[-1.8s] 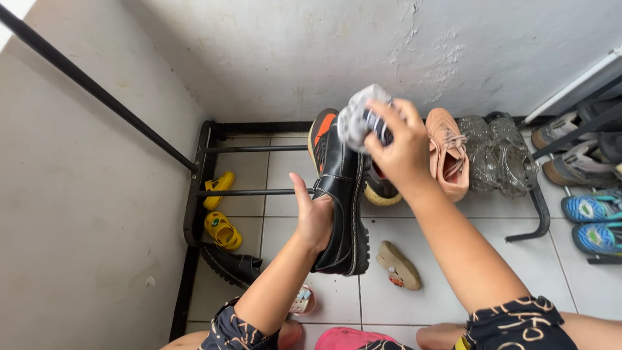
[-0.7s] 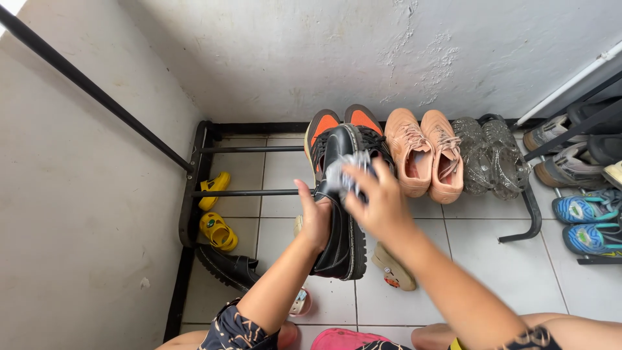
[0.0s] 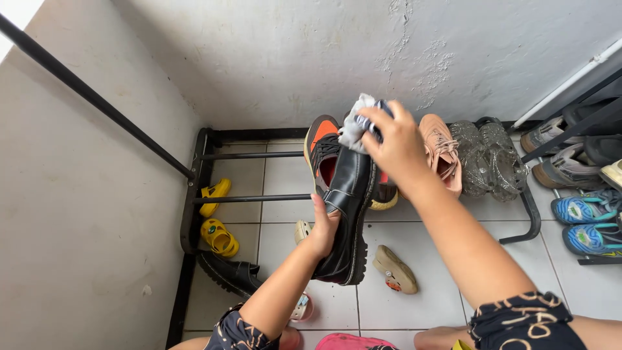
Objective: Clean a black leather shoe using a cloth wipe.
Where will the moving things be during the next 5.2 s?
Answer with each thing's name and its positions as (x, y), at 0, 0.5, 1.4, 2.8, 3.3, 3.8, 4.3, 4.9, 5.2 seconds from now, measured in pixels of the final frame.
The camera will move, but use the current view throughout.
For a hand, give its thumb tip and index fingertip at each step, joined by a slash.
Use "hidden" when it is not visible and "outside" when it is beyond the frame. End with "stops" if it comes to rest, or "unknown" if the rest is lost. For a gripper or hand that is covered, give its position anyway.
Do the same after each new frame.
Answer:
black leather buckle shoe: (348, 209) (317, 180) (317, 181) (337, 201) (325, 186) (330, 202) (332, 193) (322, 184) (332, 184)
grey cloth with navy band: (363, 123) (324, 262) (319, 270) (348, 123) (323, 234) (330, 165) (330, 211) (328, 225) (331, 236)
left hand: (315, 196)/(356, 196) (266, 168)/(330, 162) (269, 167)/(328, 162) (293, 179)/(355, 187) (276, 171)/(341, 170) (279, 172)/(340, 170) (284, 179)/(344, 186) (273, 171)/(338, 166) (283, 175)/(351, 175)
right hand: (367, 133)/(361, 112) (333, 282)/(313, 265) (329, 280)/(312, 267) (352, 137)/(345, 114) (329, 244)/(319, 227) (335, 183)/(331, 162) (339, 219)/(326, 202) (335, 247)/(323, 226) (337, 239)/(327, 226)

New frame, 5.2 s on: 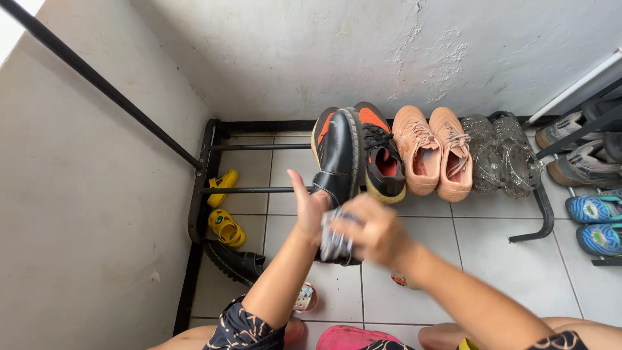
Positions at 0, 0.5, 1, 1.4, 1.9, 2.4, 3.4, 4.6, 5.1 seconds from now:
black leather buckle shoe: (339, 182) (344, 197) (352, 214) (323, 189) (347, 208) (328, 186) (337, 188) (367, 172) (357, 172)
grey cloth with navy band: (337, 234) (346, 180) (353, 144) (327, 224) (356, 136) (332, 267) (340, 244) (446, 168) (442, 168)
left hand: (290, 171)/(359, 173) (293, 174)/(357, 176) (307, 183)/(371, 186) (272, 175)/(338, 169) (304, 184)/(366, 188) (284, 177)/(345, 174) (295, 182)/(355, 179) (286, 186)/(341, 165) (313, 180)/(337, 163)
right hand: (344, 237)/(333, 224) (350, 204)/(343, 181) (353, 152)/(353, 135) (334, 241)/(326, 218) (355, 149)/(355, 127) (341, 276)/(328, 260) (346, 243)/(333, 238) (422, 170)/(446, 147) (433, 164)/(457, 143)

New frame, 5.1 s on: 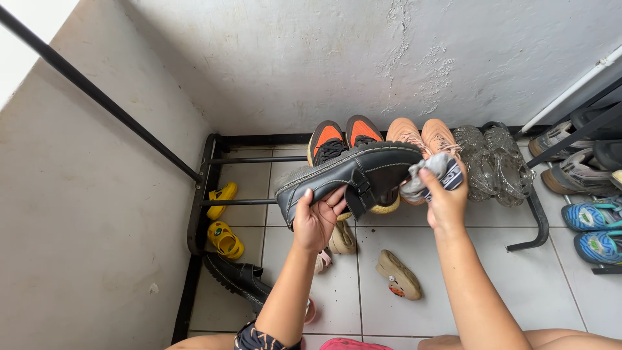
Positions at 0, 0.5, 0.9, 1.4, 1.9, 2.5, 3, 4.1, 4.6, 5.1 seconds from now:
black leather buckle shoe: (350, 181) (329, 192) (339, 184) (318, 199) (329, 201) (331, 201) (339, 185) (322, 208) (343, 193) (320, 202)
grey cloth with navy band: (432, 176) (377, 166) (309, 205) (339, 184) (376, 172) (333, 190) (325, 201) (341, 184) (302, 212) (341, 187)
left hand: (308, 189)/(331, 173) (330, 219)/(344, 192) (335, 212)/(341, 202) (331, 215)/(333, 202) (331, 206)/(334, 190) (324, 207)/(338, 195) (329, 207)/(339, 194) (327, 208)/(338, 193) (339, 216)/(343, 198) (330, 207)/(343, 190)
right hand: (424, 173)/(446, 152) (370, 179)/(372, 160) (315, 242)/(299, 226) (341, 218)/(329, 201) (377, 194)/(370, 176) (336, 225)/(327, 206) (321, 239)/(311, 222) (346, 205)/(341, 188) (306, 255)/(292, 240) (338, 215)/(333, 199)

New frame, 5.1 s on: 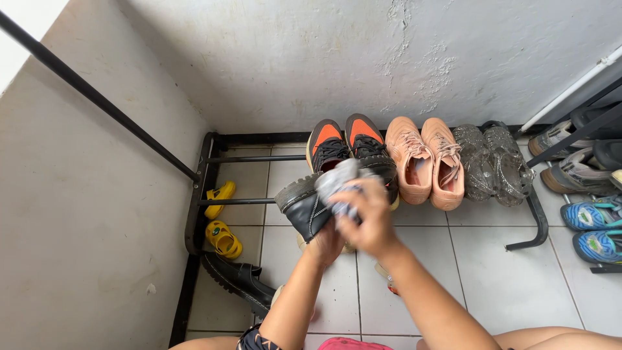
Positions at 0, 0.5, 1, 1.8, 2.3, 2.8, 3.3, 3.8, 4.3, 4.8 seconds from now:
black leather buckle shoe: (321, 202) (335, 197) (336, 199) (349, 194) (346, 196) (336, 205) (329, 205) (355, 198) (335, 204) (357, 192)
grey cloth with navy band: (342, 188) (385, 172) (366, 176) (293, 230) (336, 197) (367, 187) (362, 185) (310, 218) (393, 184) (317, 210)
left hand: (331, 207)/(344, 190) (313, 200)/(345, 180) (314, 201)/(347, 184) (310, 224)/(322, 198) (333, 208)/(356, 195) (336, 215)/(363, 194) (335, 218)/(349, 195) (334, 213)/(355, 196) (334, 212)/(360, 192) (320, 218)/(340, 199)
right hand: (339, 216)/(334, 199) (386, 175)/(384, 159) (364, 197)/(360, 177) (294, 271)/(281, 255) (336, 227)/(330, 208) (363, 207)/(362, 187) (366, 205)/(362, 183) (314, 252)/(302, 231) (399, 191)/(393, 173) (312, 250)/(301, 231)

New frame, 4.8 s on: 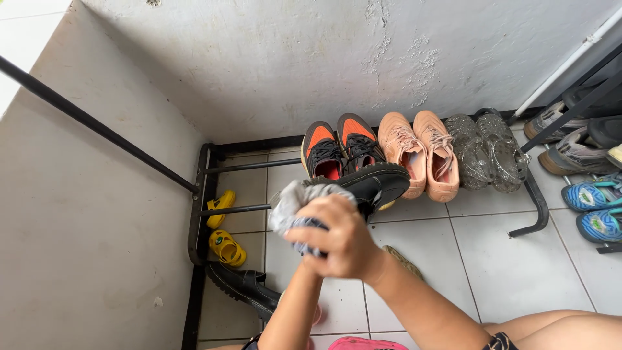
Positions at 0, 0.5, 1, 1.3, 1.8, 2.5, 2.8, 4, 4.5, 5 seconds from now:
black leather buckle shoe: (348, 191) (316, 202) (300, 203) (284, 213) (281, 214) (281, 214) (308, 203) (277, 233) (322, 208) (296, 220)
grey cloth with navy band: (305, 212) (368, 194) (333, 181) (305, 199) (286, 187) (298, 189) (272, 204) (289, 202) (270, 218) (335, 212)
left hand: (313, 219)/(332, 199) (318, 212)/(324, 200) (318, 211)/(314, 195) (326, 218)/(318, 196) (322, 211)/(313, 189) (335, 211)/(325, 188) (330, 206)/(309, 192) (351, 223)/(333, 203) (351, 220)/(326, 200) (347, 209)/(343, 199)
right hand: (303, 252)/(290, 235) (373, 194)/(367, 179) (340, 195)/(330, 174) (310, 231)/(300, 217) (297, 217)/(288, 197) (291, 222)/(285, 196) (273, 244)/(275, 232) (287, 246)/(282, 229) (277, 253)/(272, 242) (345, 225)/(351, 205)

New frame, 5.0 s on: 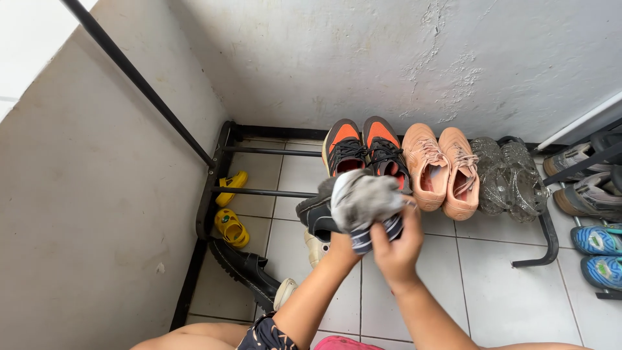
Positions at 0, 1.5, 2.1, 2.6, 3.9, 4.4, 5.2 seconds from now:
black leather buckle shoe: (321, 209) (328, 204) (316, 205) (324, 196) (307, 190) (311, 184) (323, 186)
grey cloth with navy band: (366, 206) (357, 184) (340, 189) (331, 204) (367, 202) (339, 235) (340, 239)
left hand: (373, 207)/(371, 196) (361, 210)/(357, 188) (360, 201)/(354, 179) (360, 209)/(356, 190) (291, 195)/(304, 170) (268, 192)/(309, 169) (296, 181)/(321, 169)
right hand: (374, 220)/(384, 202) (372, 204)/(366, 162) (361, 216)/(354, 190) (334, 238)/(319, 217) (367, 216)/(369, 189) (338, 248)/(337, 227) (357, 248)/(342, 235)

